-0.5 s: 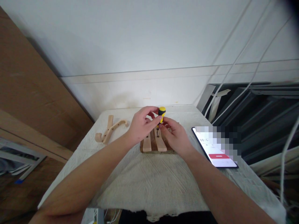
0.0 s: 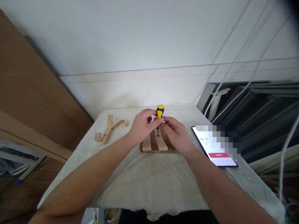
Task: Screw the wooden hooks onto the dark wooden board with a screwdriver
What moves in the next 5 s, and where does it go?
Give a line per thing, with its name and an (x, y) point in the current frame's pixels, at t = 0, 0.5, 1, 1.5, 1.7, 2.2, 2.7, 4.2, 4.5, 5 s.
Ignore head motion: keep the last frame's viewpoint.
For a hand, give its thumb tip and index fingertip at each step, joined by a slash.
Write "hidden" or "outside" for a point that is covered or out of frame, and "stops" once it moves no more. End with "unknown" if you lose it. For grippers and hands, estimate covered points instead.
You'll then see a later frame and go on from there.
yellow and black screwdriver: (160, 116) (158, 116) (160, 117) (161, 117) (161, 117) (160, 117) (161, 118) stops
left hand: (163, 119)/(161, 118) (162, 117)/(159, 115) (162, 119)/(160, 114) (163, 119)/(164, 116) (163, 119)/(163, 117) (163, 119)/(163, 117) (164, 120)/(164, 118) (153, 125)/(154, 129) (157, 138)/(153, 139) (159, 140)/(152, 140)
right hand: (161, 124)/(157, 119) (157, 125)/(158, 122) (158, 125)/(158, 122) (158, 125)/(157, 122) (158, 125)/(157, 122) (158, 126)/(157, 123) (158, 125)/(157, 124) (158, 125)/(161, 125) (161, 124)/(160, 125) (162, 122)/(160, 119)

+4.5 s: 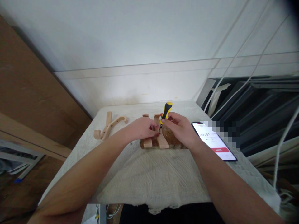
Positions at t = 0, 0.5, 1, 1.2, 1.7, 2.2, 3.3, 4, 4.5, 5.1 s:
right hand: (162, 120)/(161, 120) (163, 118)/(161, 115) (161, 118)/(163, 116) (164, 117)/(161, 115) (159, 119)/(163, 115) (160, 118)/(161, 116) (160, 118)/(160, 115) (161, 119)/(158, 115) (159, 121)/(157, 115) (160, 119)/(160, 118)

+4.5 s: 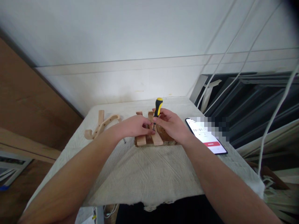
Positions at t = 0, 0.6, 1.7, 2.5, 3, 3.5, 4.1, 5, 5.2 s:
right hand: (153, 119)/(150, 112) (153, 116)/(154, 115) (153, 117)/(152, 116) (152, 118)/(150, 117) (152, 120)/(154, 116) (151, 120)/(155, 117) (154, 116)/(157, 115) (159, 113)/(156, 111) (154, 116)/(156, 115)

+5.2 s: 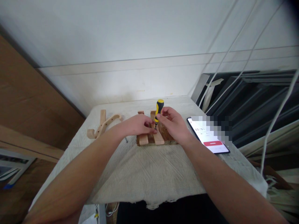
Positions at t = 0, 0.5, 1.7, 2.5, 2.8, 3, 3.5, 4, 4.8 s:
left hand: (157, 133)/(149, 133) (157, 132)/(148, 133) (156, 131)/(151, 133) (157, 112)/(157, 109) (161, 114)/(154, 109) (158, 112)/(157, 110) (156, 112)/(157, 113) (158, 112)/(157, 108) (158, 112)/(155, 108)
right hand: (156, 115)/(158, 114) (159, 114)/(157, 114) (153, 119)/(155, 117) (155, 119)/(152, 119) (152, 121)/(154, 118) (155, 119)/(153, 118) (157, 120)/(153, 117) (155, 120)/(152, 117) (155, 121)/(157, 118)

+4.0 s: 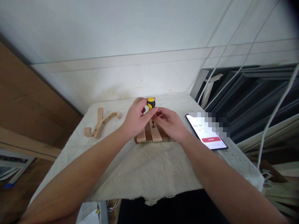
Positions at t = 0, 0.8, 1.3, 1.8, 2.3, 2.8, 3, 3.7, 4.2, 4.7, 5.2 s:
yellow and black screwdriver: (152, 108) (151, 108) (154, 107) (158, 108) stops
left hand: (156, 109)/(155, 104) (156, 109)/(152, 105) (147, 112)/(150, 103) (151, 131)/(151, 131) (150, 129)/(150, 130) stops
right hand: (152, 117)/(150, 114) (152, 118)/(154, 115) (154, 116)/(151, 111) (155, 113)/(152, 112) (152, 115)/(154, 113) (156, 113)/(152, 112) (152, 115)/(155, 113) stops

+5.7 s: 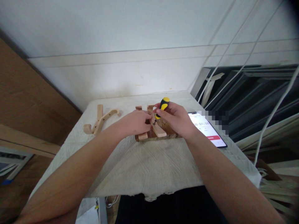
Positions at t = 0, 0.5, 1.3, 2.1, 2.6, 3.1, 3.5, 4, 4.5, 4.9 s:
yellow and black screwdriver: (162, 108) (160, 108) (159, 105) (159, 106) (158, 106) (161, 108) (166, 106) (168, 106) (166, 108) (167, 111)
left hand: (150, 127)/(151, 127) (150, 126)/(152, 127) (151, 126)/(152, 127) (150, 126)/(152, 125) (150, 126)/(152, 124) (150, 126)/(152, 124) (150, 126)/(151, 125) (136, 106)/(138, 111) (127, 122)/(124, 122) (129, 113)/(124, 115)
right hand: (157, 111)/(155, 109) (156, 112)/(154, 111) (156, 111)/(155, 108) (154, 112)/(155, 113) (151, 114)/(156, 113) (153, 112)/(153, 113) (157, 107)/(159, 112) (164, 101)/(162, 110) (161, 103)/(161, 113) (161, 104)/(164, 116)

